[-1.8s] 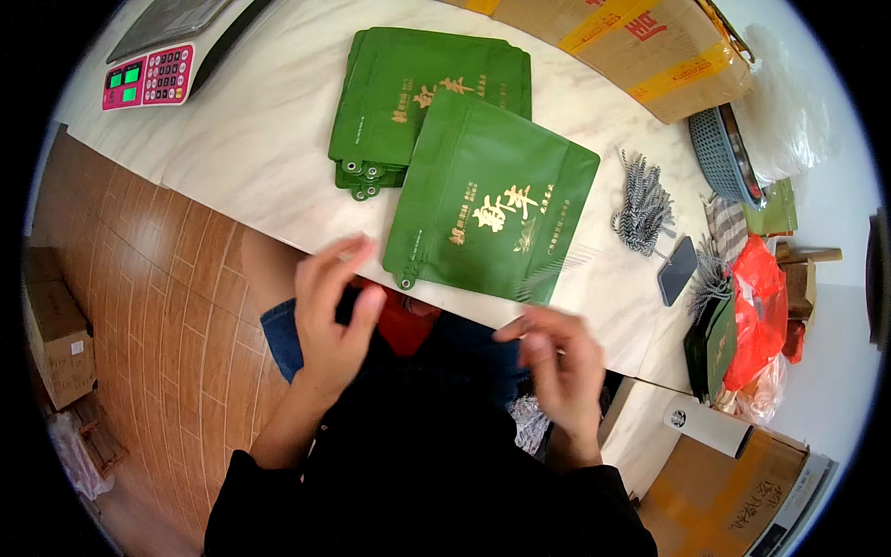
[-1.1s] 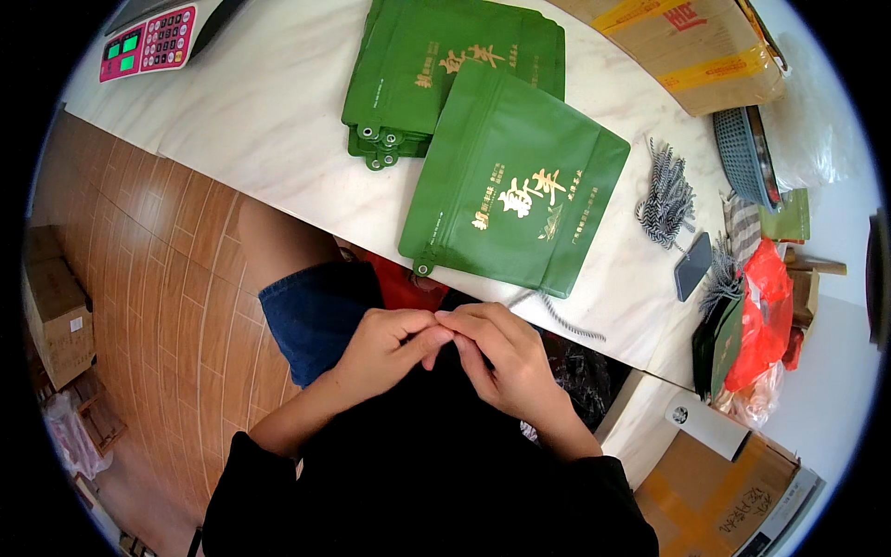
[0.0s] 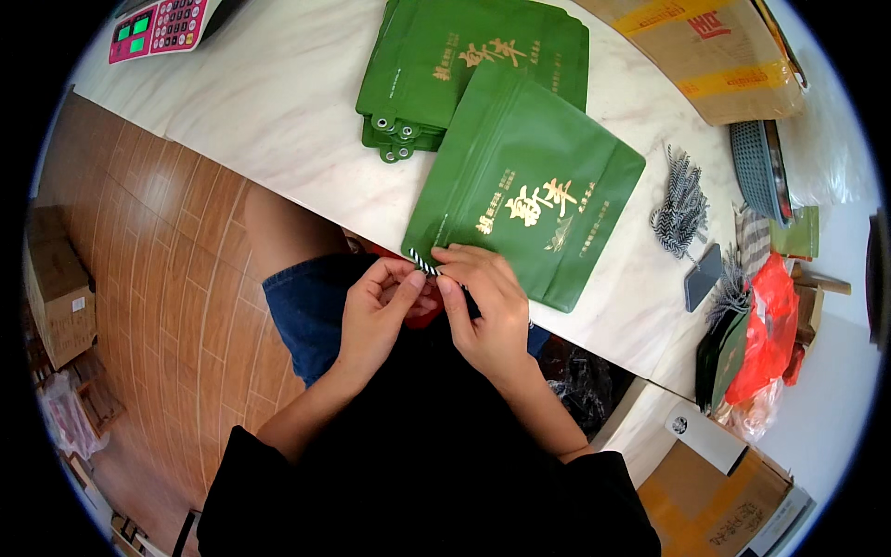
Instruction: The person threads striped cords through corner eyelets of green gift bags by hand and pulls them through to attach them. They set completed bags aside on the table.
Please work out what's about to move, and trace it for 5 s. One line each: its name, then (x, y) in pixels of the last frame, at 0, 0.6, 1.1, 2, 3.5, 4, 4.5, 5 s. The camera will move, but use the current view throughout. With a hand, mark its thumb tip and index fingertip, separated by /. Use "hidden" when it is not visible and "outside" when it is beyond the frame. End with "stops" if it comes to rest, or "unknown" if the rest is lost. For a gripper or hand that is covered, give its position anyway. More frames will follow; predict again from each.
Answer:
black-and-white striped cord: (434, 272) (447, 291) (440, 293) (449, 292) (437, 287) (440, 287) (436, 291) (434, 292)
left hand: (414, 273)/(419, 274) (412, 287)/(412, 284) (401, 281)/(409, 280) (404, 283)/(411, 279) (395, 321)/(401, 318) (410, 355)/(424, 355) (415, 361)/(421, 358) (417, 363)/(423, 362)
right hand: (445, 278)/(448, 269) (448, 296)/(459, 299) (444, 303)/(454, 302) (428, 292)/(442, 292) (484, 337)/(484, 324) (447, 316)/(428, 322) (436, 323)/(426, 323) (436, 327)/(431, 320)

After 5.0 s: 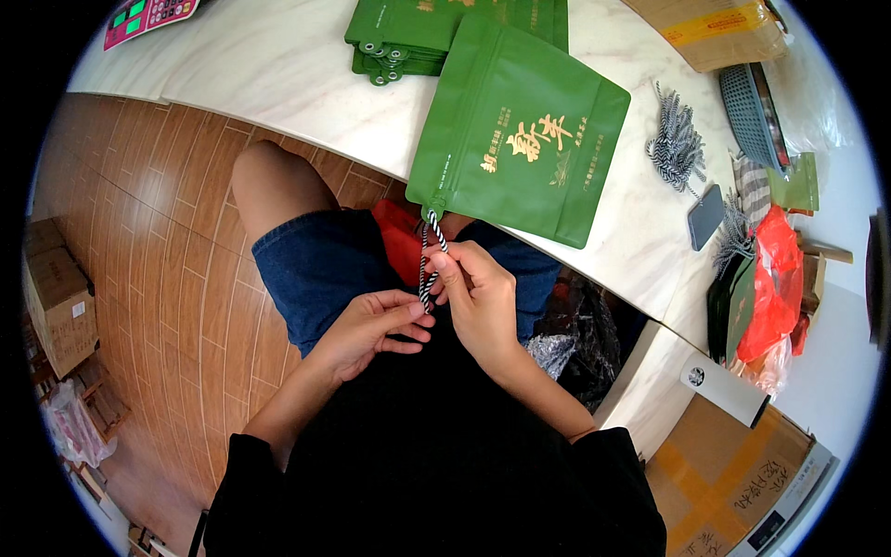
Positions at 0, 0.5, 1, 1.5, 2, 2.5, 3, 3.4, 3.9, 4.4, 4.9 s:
green gift bag: (522, 132) (522, 132) (522, 132) (522, 132) (522, 132) (522, 132) (522, 132) (528, 134) (301, 217) (266, 204) (297, 226)
black-and-white striped cord: (433, 226) (433, 226) (427, 230) (405, 233) (410, 231) (412, 234) (419, 240) (433, 290) (271, 383) (279, 349) (280, 354)
left hand: (418, 304)/(425, 305) (424, 300)/(434, 306) (430, 299)/(440, 309) (416, 279)/(425, 291) (413, 280)/(424, 297) (419, 287)/(427, 312) (415, 271)/(440, 308) (424, 191)/(446, 213) (193, 283)/(233, 296) (245, 286)/(253, 293) (273, 319)/(277, 318)
right hand: (436, 257)/(431, 254) (436, 260)/(433, 251) (426, 269)/(427, 254) (431, 299)/(442, 271) (428, 301)/(432, 278) (427, 310)/(430, 280) (445, 304)/(450, 287) (460, 371)/(463, 352) (381, 477)/(359, 463) (321, 400)/(315, 395) (309, 410)/(303, 404)

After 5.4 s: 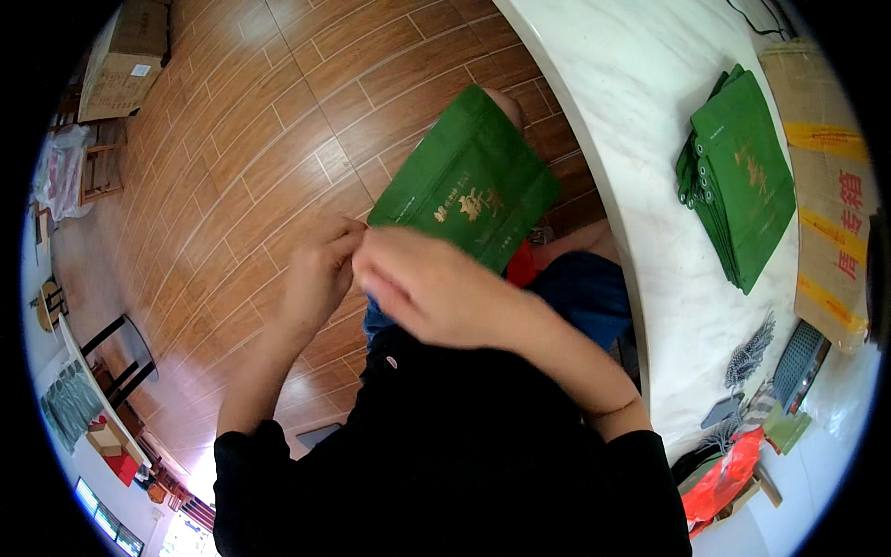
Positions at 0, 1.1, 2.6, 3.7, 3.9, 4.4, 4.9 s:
green gift bag: (466, 188) (471, 187) (474, 189) (490, 193) (487, 192) (491, 191) (499, 192)
black-and-white striped cord: hidden (391, 265) (376, 243) (404, 250) (405, 256) (400, 239) (415, 238)
left hand: (360, 248)/(369, 236) (374, 250)/(363, 237) (372, 246)/(374, 237) (399, 256)/(410, 260) (397, 252)/(411, 261) (401, 246)/(411, 255) (413, 244)/(420, 251)
right hand: (365, 286)/(368, 282) (401, 263)/(406, 251) (390, 224)/(392, 214) (415, 257)/(423, 250) (416, 263)/(421, 249) (421, 259)/(421, 248) (419, 254)/(430, 244)

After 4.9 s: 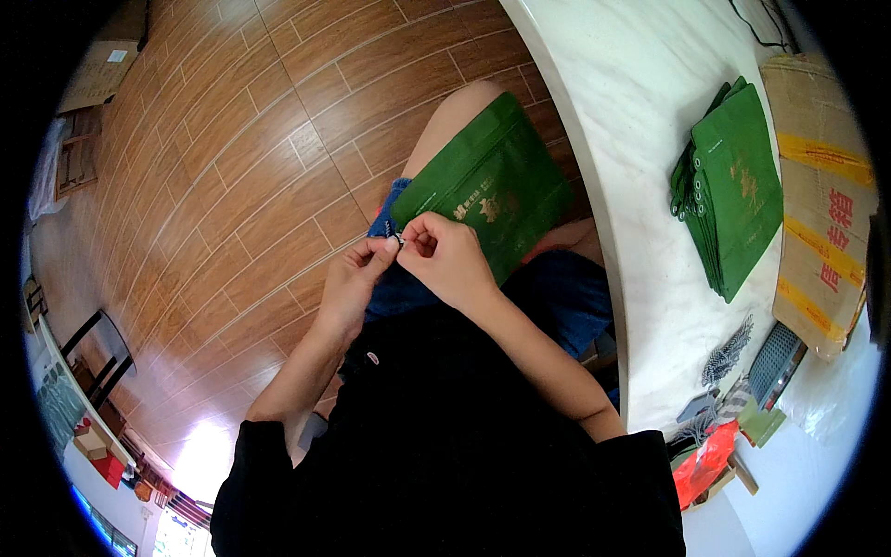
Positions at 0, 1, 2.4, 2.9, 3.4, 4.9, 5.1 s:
green gift bag: (483, 192) (475, 152) (474, 148) (475, 151) (490, 169) (476, 224) (476, 223)
black-and-white striped cord: (394, 237) (402, 228) (400, 227) (403, 233) (374, 213) (397, 191) (396, 190)
left hand: (392, 243)/(399, 250) (393, 235)/(398, 241) (383, 220)/(386, 224) (373, 205)/(387, 205) (363, 173)/(370, 175) (390, 194)/(405, 203) (387, 171)/(403, 179)
right hand: (398, 254)/(409, 243) (403, 244)/(413, 236) (420, 240)/(428, 269) (488, 256)/(486, 274) (388, 168)/(382, 145) (404, 146)/(407, 143) (404, 152)/(407, 147)

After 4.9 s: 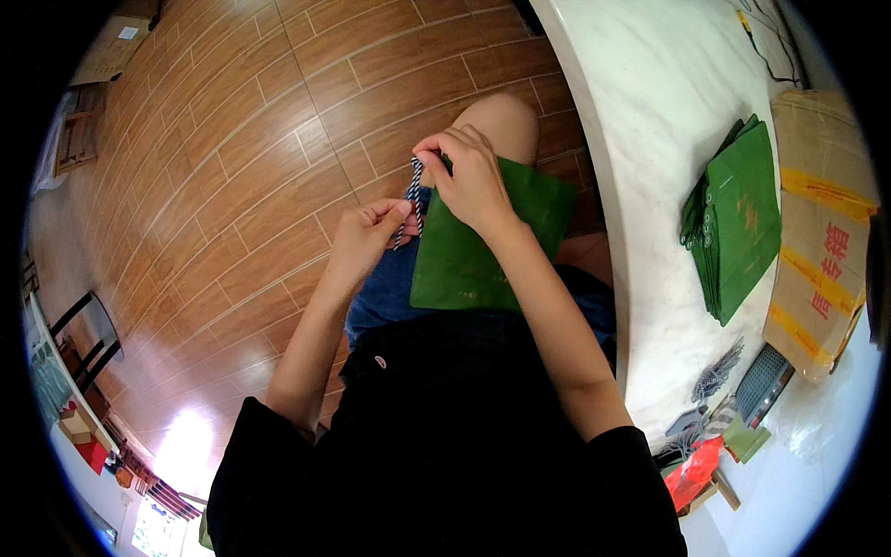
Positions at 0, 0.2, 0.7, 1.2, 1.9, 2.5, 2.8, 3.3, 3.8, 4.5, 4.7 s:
green gift bag: (490, 237) (491, 237) (494, 236) (510, 232) (512, 237) (487, 226) (498, 223) (507, 225) (484, 177) (480, 180) (476, 177)
black-and-white striped cord: (412, 198) (413, 198) (433, 184) (452, 201) (414, 230) (401, 236) (423, 247) (408, 221) (403, 223) (387, 211) (388, 213)
left hand: (404, 201)/(418, 210) (405, 177)/(419, 186) (429, 201)/(431, 192) (452, 243)/(450, 202) (455, 266)/(463, 254) (396, 247)/(413, 230) (415, 267)/(451, 245) (421, 194)/(425, 201) (374, 156)/(388, 175) (356, 152)/(371, 170) (355, 153)/(370, 167)
right hand: (424, 154)/(426, 151) (425, 160)/(427, 155) (445, 203)/(452, 197) (464, 223)/(465, 225) (472, 267)/(471, 270) (452, 271)/(445, 292) (462, 270)/(457, 260) (430, 244)/(436, 244) (465, 292)/(457, 286) (432, 257)/(442, 256) (439, 272)/(445, 269)

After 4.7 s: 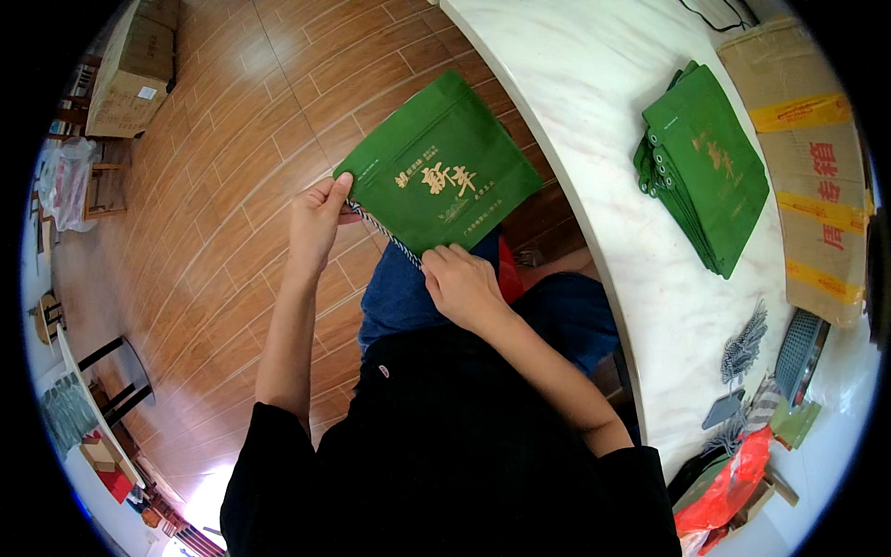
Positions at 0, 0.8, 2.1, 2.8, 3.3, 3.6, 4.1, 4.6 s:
green gift bag: (440, 174) (522, 307) (697, 496) stops
black-and-white striped cord: (390, 237) (410, 336) (735, 447) hidden hidden hidden hidden hidden
black-and-white striped cord: hidden hidden hidden (790, 386) (723, 358) (709, 318) (685, 254) (693, 273)
left hand: (346, 173)/(361, 186) (217, 168)/(247, 160) (663, 384)/(667, 379) (695, 208)/(703, 203) (696, 342)/(723, 322) (652, 282)/(646, 284) (650, 98)/(632, 94) (626, 132)/(607, 138)
right hand: (431, 274)/(436, 270) (509, 307)/(549, 248) (685, 476)/(675, 474) (821, 398)/(817, 394) (726, 357)/(735, 350) (709, 321)/(726, 307) (713, 197)/(711, 197) (700, 228)/(698, 226)

